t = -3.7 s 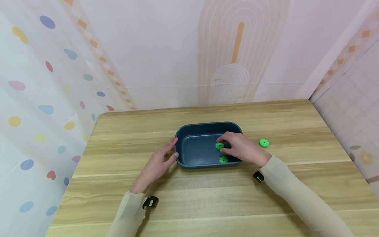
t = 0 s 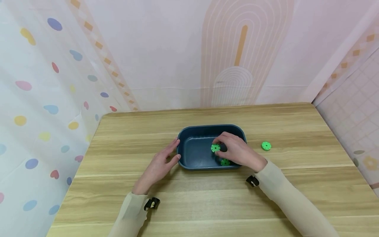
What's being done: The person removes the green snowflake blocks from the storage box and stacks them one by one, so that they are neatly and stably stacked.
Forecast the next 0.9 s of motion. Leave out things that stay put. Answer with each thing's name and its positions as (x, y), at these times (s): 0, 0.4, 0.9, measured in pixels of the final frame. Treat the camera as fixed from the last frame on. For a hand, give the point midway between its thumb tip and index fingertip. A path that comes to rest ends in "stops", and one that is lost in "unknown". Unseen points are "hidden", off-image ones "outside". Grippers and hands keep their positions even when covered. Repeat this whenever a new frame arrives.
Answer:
green snowflake block: (216, 148) (218, 146) (224, 145)
right hand: (205, 149) (208, 147) (213, 146)

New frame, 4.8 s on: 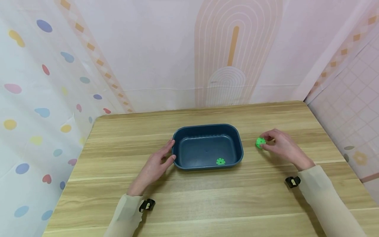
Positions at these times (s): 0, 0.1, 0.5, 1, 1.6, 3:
right hand: (251, 142) (251, 141) (252, 142) (250, 143) (250, 144) (231, 142)

